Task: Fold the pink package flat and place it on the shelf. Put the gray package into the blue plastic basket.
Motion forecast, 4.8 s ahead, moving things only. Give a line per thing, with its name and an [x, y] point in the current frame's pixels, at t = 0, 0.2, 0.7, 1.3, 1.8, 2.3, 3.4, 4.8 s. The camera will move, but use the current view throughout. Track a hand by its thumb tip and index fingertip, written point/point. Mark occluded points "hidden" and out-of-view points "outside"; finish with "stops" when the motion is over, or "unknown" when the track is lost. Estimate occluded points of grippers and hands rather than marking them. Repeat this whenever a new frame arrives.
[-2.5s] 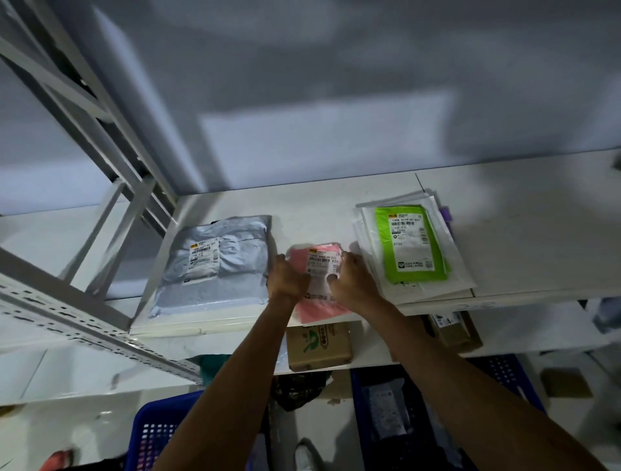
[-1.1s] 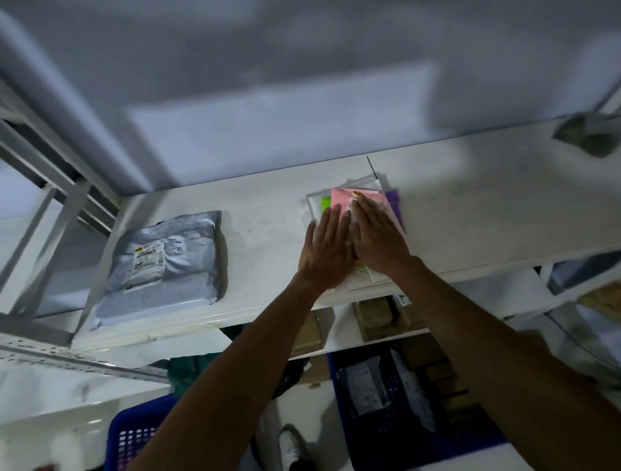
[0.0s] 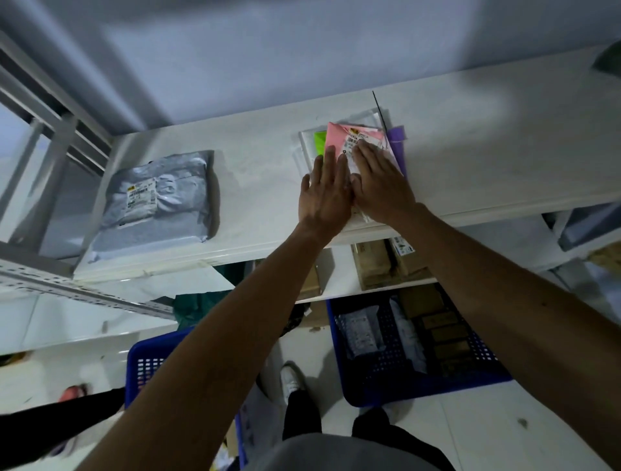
gray package: [155, 204] [155, 204] [155, 204] [158, 203] [168, 204] [225, 201] [233, 203] [244, 207]
left hand: [348, 186]/[337, 159] [352, 192]/[338, 165] [322, 184]/[325, 164] [149, 200]/[150, 197] [128, 226]/[128, 221] [200, 226]/[196, 223] [201, 210]/[194, 191] [195, 197]/[193, 182]
right hand: [354, 175]/[359, 157] [354, 178]/[359, 153] [337, 170]/[352, 140] [219, 200]/[229, 205] [188, 213]/[208, 205] [257, 203]/[272, 179] [243, 198]/[243, 183] [236, 183]/[251, 181]

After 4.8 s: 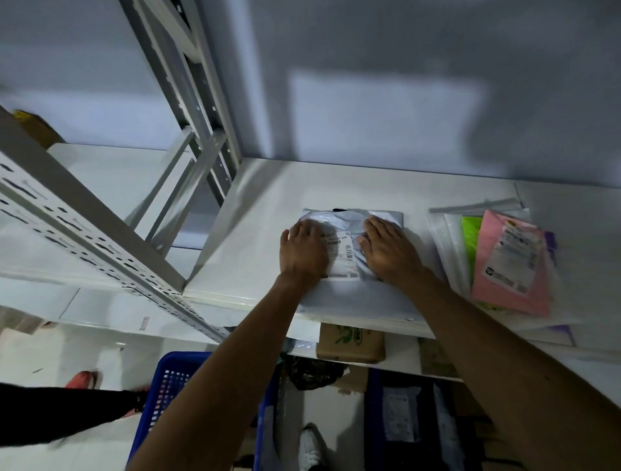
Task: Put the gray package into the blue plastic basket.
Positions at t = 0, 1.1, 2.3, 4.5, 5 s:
gray package: [354, 262] [386, 303] [431, 434] [401, 441] [401, 442]
left hand: [320, 243]/[318, 227] [347, 336]/[323, 332] outside [389, 464]/[380, 454] [391, 455]/[383, 447]
right hand: [363, 240]/[371, 240] [434, 337]/[425, 314] outside/[482, 468] [422, 456]/[424, 454] [417, 457]/[419, 464]

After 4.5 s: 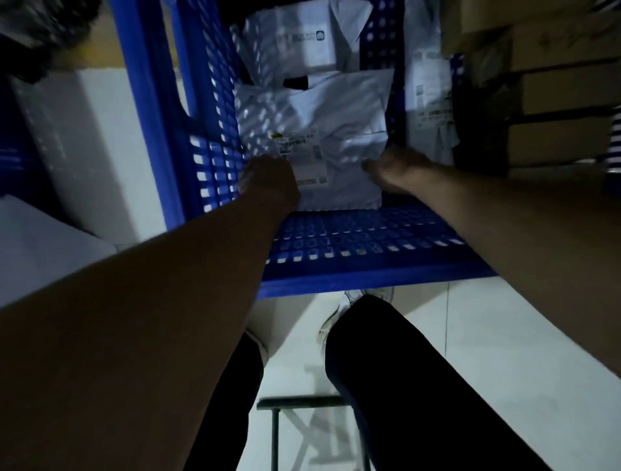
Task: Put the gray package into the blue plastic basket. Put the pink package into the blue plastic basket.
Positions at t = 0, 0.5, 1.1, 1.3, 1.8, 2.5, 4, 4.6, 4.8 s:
gray package: [315, 141] [318, 145] [320, 153] [331, 145] [318, 154] stops
left hand: [288, 189]/[273, 176] [299, 174]/[288, 166] [290, 174]/[271, 152] [283, 140]/[270, 103] [230, 84]/[245, 103] unknown
right hand: [360, 156]/[369, 155] [351, 162]/[354, 172] [357, 118]/[362, 137] [362, 98]/[375, 98] [435, 6]/[415, 77] unknown

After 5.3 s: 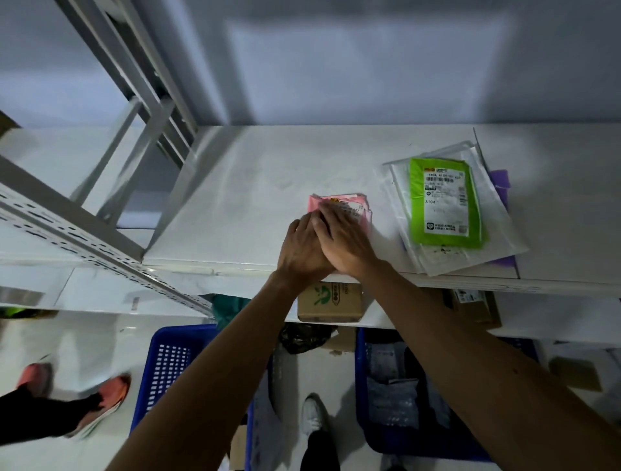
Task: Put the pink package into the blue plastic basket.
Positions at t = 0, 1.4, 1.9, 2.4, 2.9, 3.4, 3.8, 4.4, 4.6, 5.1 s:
pink package: [347, 216] [332, 227] [329, 226] [328, 226] [327, 229] [331, 244] [328, 253] [376, 328] [398, 375] [445, 435]
left hand: [346, 252]/[331, 216] [330, 229]/[319, 207] [335, 248]/[328, 220] [330, 249]/[320, 221] [330, 249]/[310, 223] [322, 244]/[301, 224] [307, 230]/[296, 216] [349, 318]/[358, 316] [367, 359]/[376, 361] [413, 449]/[417, 461]
right hand: [316, 219]/[320, 200] [340, 220]/[347, 196] [337, 233]/[336, 214] [333, 241]/[341, 218] [331, 241]/[339, 214] [347, 253]/[356, 231] [353, 268]/[358, 241] [406, 334]/[414, 311] [434, 370]/[427, 372] [477, 445]/[471, 449]

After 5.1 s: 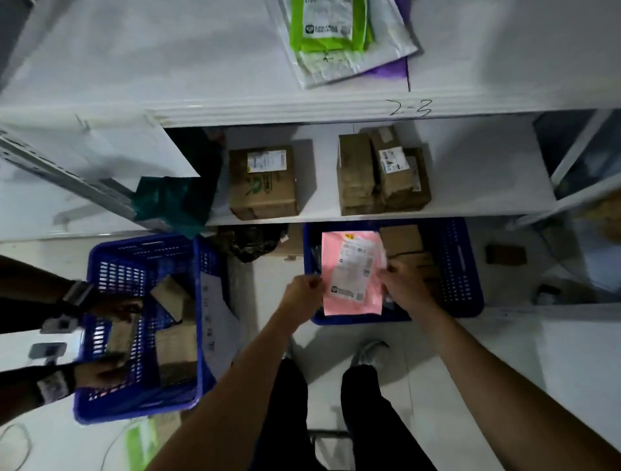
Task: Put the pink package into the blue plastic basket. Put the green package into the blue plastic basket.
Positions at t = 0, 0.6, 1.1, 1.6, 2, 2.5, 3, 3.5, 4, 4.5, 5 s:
pink package: [352, 273] [355, 305] [346, 277] [346, 288] [338, 299] [342, 303] [337, 297] stops
green package: [328, 19] [328, 19] [328, 19] [328, 19] [328, 19] [328, 19] [328, 19] [328, 19] [328, 19] [328, 19] [329, 6]
left hand: [322, 289]/[326, 298] [332, 309]/[332, 317] [328, 283]/[331, 287] [334, 296]/[333, 295] [334, 305]/[331, 305] [331, 297]/[328, 289] [329, 309]/[325, 306] [331, 265]/[330, 271] [308, 222]/[312, 231] [297, 118]/[308, 129] [302, 32]/[298, 30]
right hand: [379, 276]/[374, 280] [375, 315]/[374, 317] [368, 287]/[364, 287] [366, 293]/[366, 295] [349, 293]/[347, 291] [339, 296]/[339, 291] [354, 306]/[354, 304] [344, 265]/[344, 269] [339, 224]/[336, 233] [339, 155]/[332, 165] [350, 20]/[359, 15]

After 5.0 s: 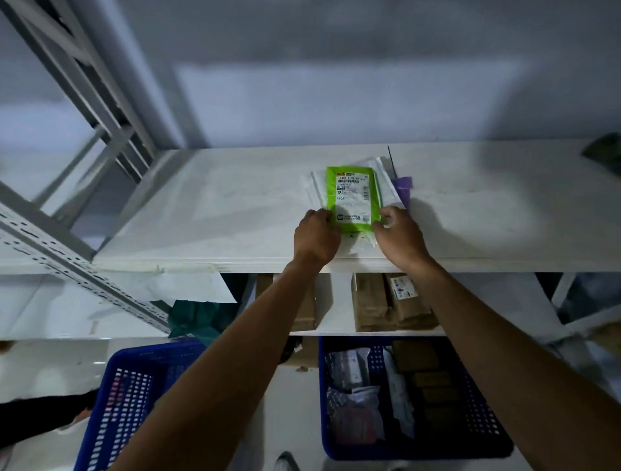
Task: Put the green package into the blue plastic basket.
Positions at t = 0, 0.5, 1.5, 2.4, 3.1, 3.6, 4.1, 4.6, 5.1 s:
green package: [352, 198] [353, 202] [280, 236] [280, 234] [282, 238] [286, 238] [283, 241] [282, 239] [283, 229]
left hand: [335, 223]/[332, 219] [340, 200]/[329, 205] [264, 233]/[258, 216] [270, 230]/[269, 214] [259, 226]/[254, 210] [262, 238]/[253, 210] [258, 231]/[254, 209] [257, 228]/[255, 210] [273, 244]/[263, 214]
right hand: [370, 222]/[375, 214] [374, 203]/[375, 208] [282, 235]/[288, 220] [274, 234]/[279, 221] [279, 222]/[280, 205] [244, 217]/[247, 205] [255, 214]/[257, 204] [261, 222]/[267, 207] [260, 217]/[261, 206]

